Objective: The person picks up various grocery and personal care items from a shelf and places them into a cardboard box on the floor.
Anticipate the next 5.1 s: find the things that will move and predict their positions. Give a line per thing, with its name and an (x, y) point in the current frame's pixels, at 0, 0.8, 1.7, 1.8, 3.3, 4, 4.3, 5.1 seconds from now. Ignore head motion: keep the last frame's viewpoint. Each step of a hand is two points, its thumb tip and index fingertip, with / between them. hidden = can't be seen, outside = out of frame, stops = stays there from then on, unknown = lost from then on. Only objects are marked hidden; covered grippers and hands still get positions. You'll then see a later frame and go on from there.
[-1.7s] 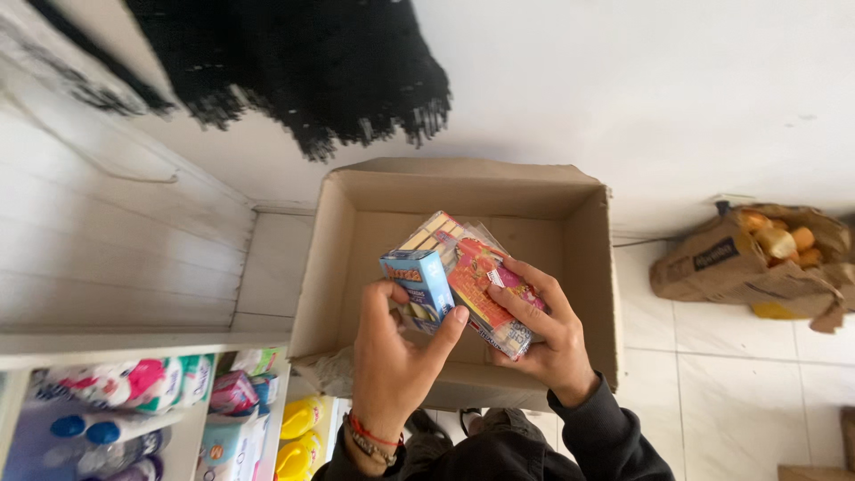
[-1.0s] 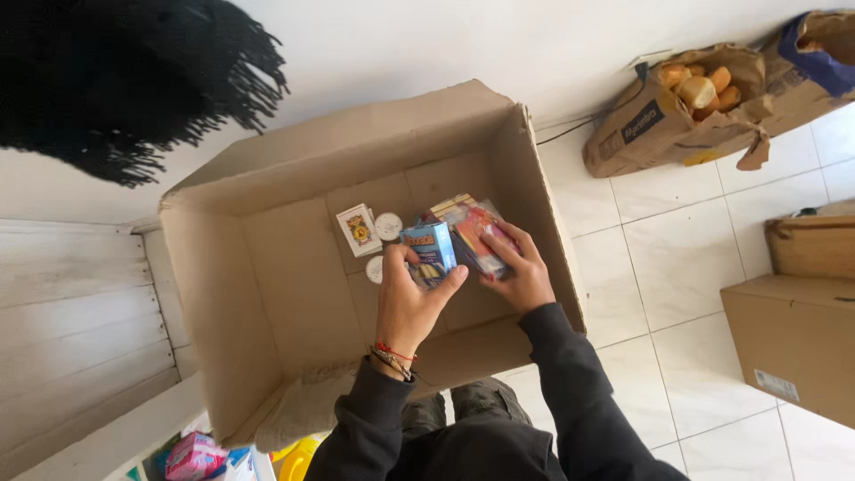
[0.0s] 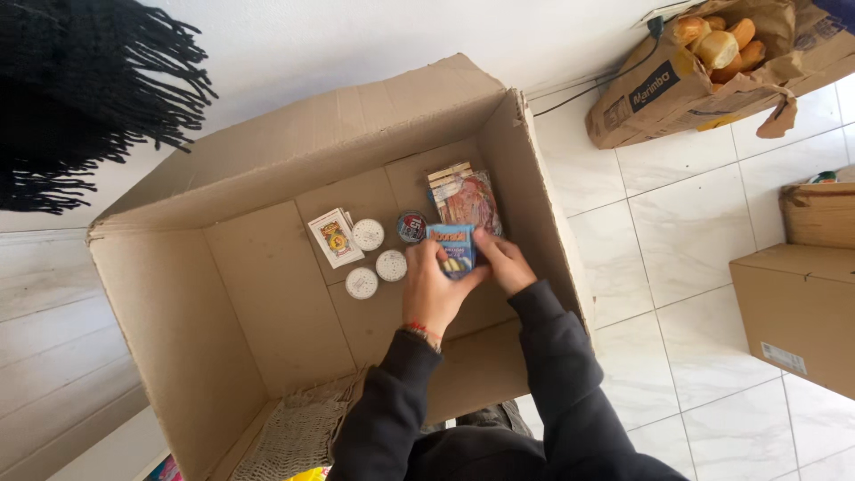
small blue box: (452, 250) (471, 211) (382, 473) hidden hidden hidden hidden hidden
left hand: (486, 272)/(442, 258) (469, 269)/(448, 257) outside outside unknown
right hand: (466, 232)/(463, 229) (475, 235)/(491, 203) outside outside unknown

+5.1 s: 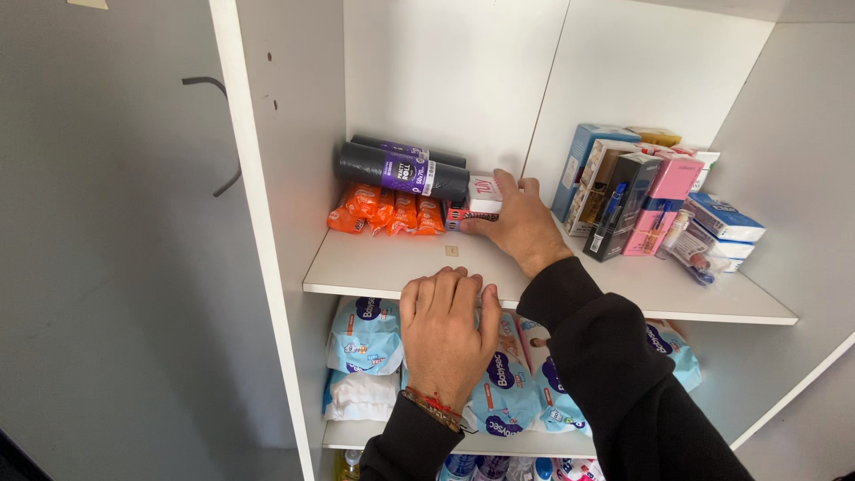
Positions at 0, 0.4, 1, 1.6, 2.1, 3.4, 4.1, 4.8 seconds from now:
stack of white-pink Tuly box and red boxes: (478, 203) (479, 201) (494, 203) (501, 212) (512, 224) (545, 266) (646, 346) outside
black trash bag roll with purple label: (403, 172) (403, 172) (403, 172) (414, 180) (409, 181) (470, 274) (533, 356) outside
left hand: (490, 287)/(480, 285) (491, 285)/(480, 283) (492, 282)/(477, 281) (450, 222)/(459, 175) (446, 224)/(461, 181) (466, 315)/(503, 283) (519, 479)/(504, 416) outside/(662, 448)
right hand: (457, 224)/(494, 179) (450, 223)/(494, 182) (458, 225)/(498, 197) (466, 235)/(509, 198) (479, 249)/(521, 208) (519, 308)/(555, 238) (623, 406)/(675, 325) outside

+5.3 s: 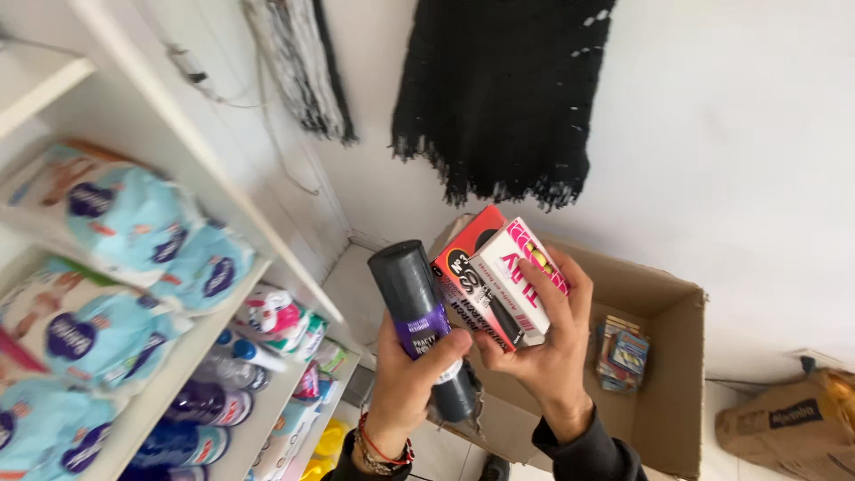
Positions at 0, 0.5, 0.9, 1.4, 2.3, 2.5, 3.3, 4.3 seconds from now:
stack of white-pink Tuly box and red boxes: (501, 281) (587, 282) (620, 312) (591, 393) (571, 386) (569, 394) (567, 396) (570, 368)
black trash bag roll with purple label: (423, 330) (551, 288) (591, 298) (573, 338) (561, 344) (558, 350) (564, 400) (612, 395)
left hand: (461, 335)/(433, 291) (577, 298)/(555, 278) (617, 307)/(590, 297) (596, 346)/(572, 338) (578, 356)/(557, 346) (574, 361)/(553, 350) (576, 417)/(565, 408) (597, 406)/(589, 376)
right hand: (478, 335)/(528, 267) (573, 325)/(613, 269) (600, 334)/(642, 304) (575, 398)/(602, 384) (550, 407)/(585, 381) (558, 391)/(584, 389) (564, 407)/(579, 402) (593, 389)/(605, 390)

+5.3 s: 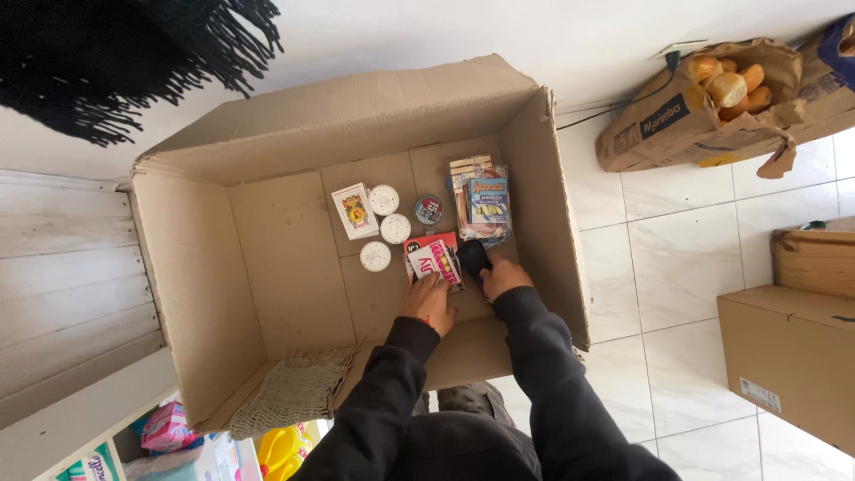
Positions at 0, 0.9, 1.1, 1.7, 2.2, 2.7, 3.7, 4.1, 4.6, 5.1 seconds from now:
black trash bag roll with purple label: (478, 265) (464, 275) stops
left hand: (456, 307)/(450, 291) (361, 314)/(352, 306) (248, 391)/(243, 388) outside unknown
right hand: (482, 271)/(489, 261) (347, 278)/(330, 296) (265, 325)/(205, 383) outside unknown

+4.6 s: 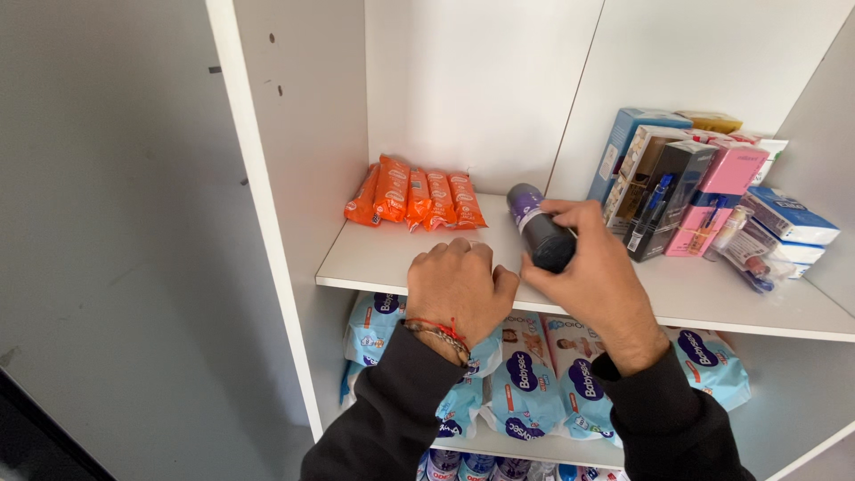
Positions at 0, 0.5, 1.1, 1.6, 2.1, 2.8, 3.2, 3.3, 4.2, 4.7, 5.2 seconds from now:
black trash bag roll with purple label: (538, 226) (529, 220) (539, 210) (543, 221) (653, 326) outside outside outside outside outside outside
pair of orange packets: (453, 200) (449, 186) (484, 216) (505, 227) (552, 294) outside outside outside outside outside outside
left hand: (495, 273)/(483, 274) (488, 206)/(463, 193) (512, 247)/(487, 230) (513, 261)/(489, 217) (570, 342)/(535, 242) outside outside outside outside outside outside
right hand: (516, 257)/(562, 222) (512, 255)/(528, 217) (532, 232)/(537, 208) (535, 244)/(545, 217) (644, 366)/(676, 333) outside outside outside outside outside outside

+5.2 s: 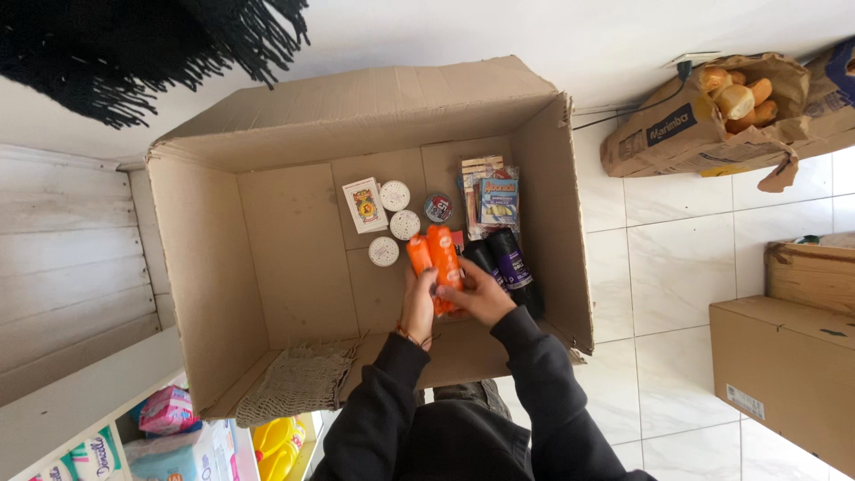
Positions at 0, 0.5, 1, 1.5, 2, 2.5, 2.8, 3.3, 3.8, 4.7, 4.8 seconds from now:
pair of orange packets: (437, 265) (447, 192) (432, 167) (432, 167) (432, 167) hidden hidden hidden hidden hidden hidden
left hand: (440, 262)/(429, 257) (449, 222)/(422, 193) (418, 211)/(408, 196) (422, 240)/(425, 232) (280, 339)/(311, 319) outside unknown
right hand: (438, 286)/(446, 258) (440, 209)/(461, 191) (442, 205)/(446, 196) (420, 242)/(415, 232) (291, 321)/(274, 319) outside unknown

